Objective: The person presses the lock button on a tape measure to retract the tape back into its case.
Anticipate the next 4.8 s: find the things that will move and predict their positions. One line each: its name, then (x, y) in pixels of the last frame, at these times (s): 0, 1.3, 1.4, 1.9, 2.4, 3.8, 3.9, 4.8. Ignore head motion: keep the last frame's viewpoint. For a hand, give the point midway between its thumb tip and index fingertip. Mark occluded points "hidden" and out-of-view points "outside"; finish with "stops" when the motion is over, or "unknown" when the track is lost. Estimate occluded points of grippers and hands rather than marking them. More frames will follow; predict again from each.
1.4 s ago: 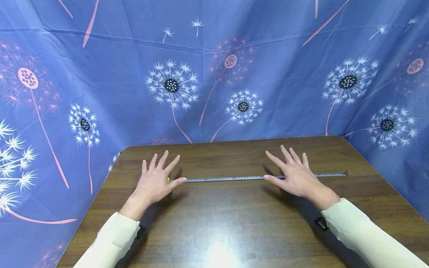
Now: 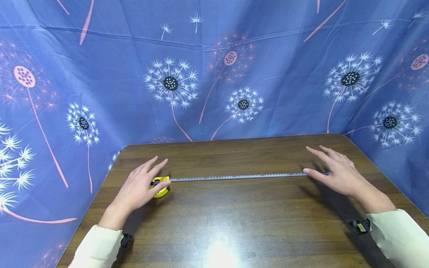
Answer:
left hand: (171, 172) (163, 182) (163, 183) (163, 184) (163, 186) (165, 187) stops
right hand: (312, 159) (342, 165) (343, 165) (349, 168) (350, 170) (347, 172) stops

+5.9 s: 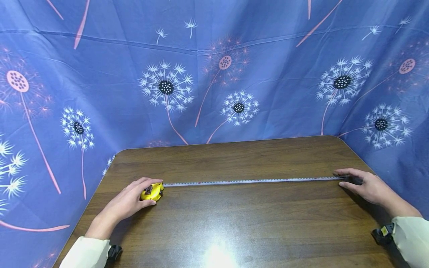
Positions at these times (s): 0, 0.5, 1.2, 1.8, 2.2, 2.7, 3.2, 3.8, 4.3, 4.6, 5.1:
yellow tape measure: (152, 192) (151, 192) (149, 190) (148, 188) (149, 188) (149, 187) (148, 185) stops
left hand: (161, 193) (160, 193) (158, 191) (157, 189) (158, 190) (159, 190) (157, 191) (154, 191) stops
right hand: (344, 178) (348, 177) (350, 174) (353, 172) (355, 170) (356, 167) (355, 164) stops

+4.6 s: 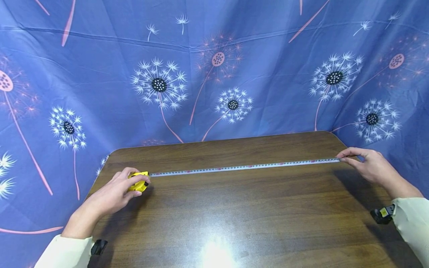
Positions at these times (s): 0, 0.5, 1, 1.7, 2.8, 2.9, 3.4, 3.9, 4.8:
right hand: (347, 158) (346, 158) (347, 157) (349, 158) (348, 158) (347, 159) (345, 159) (341, 160) (334, 163)

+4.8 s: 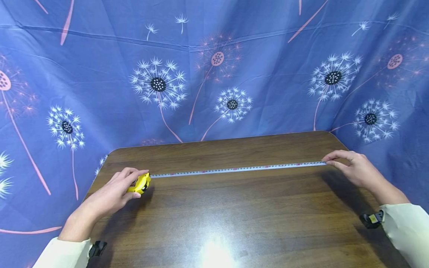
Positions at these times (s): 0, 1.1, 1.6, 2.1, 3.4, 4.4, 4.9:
yellow tape measure: (140, 184) (142, 184) (143, 185) (145, 185) (147, 186) stops
right hand: (332, 163) (323, 166) (321, 166) (319, 166) (315, 166) (309, 167) (307, 167)

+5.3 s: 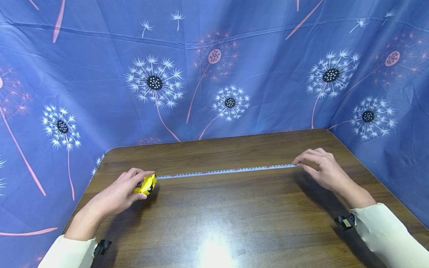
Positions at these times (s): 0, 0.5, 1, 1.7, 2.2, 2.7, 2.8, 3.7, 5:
yellow tape measure: (147, 185) (147, 186) (147, 187) (147, 188) (147, 188) (149, 187) (149, 187) (152, 186) (156, 186)
left hand: (152, 186) (153, 187) (155, 187) (154, 189) (155, 189) (157, 189) (157, 189) (160, 187) (164, 187)
right hand: (302, 166) (300, 166) (299, 166) (296, 165) (292, 165) (291, 165) (291, 165) (283, 166) (276, 168)

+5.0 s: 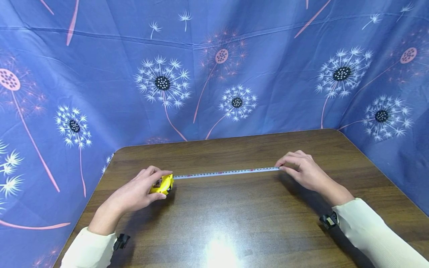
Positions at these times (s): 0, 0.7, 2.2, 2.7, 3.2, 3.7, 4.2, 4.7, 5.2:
yellow tape measure: (164, 185) (166, 184) (172, 183) (173, 183) (175, 183) (177, 183) (178, 182) stops
left hand: (171, 186) (174, 185) (180, 185) (181, 185) (184, 185) (185, 185) (186, 184) stops
right hand: (284, 169) (280, 169) (271, 171) (268, 171) (264, 172) (259, 172) (255, 172) (253, 172) (249, 173)

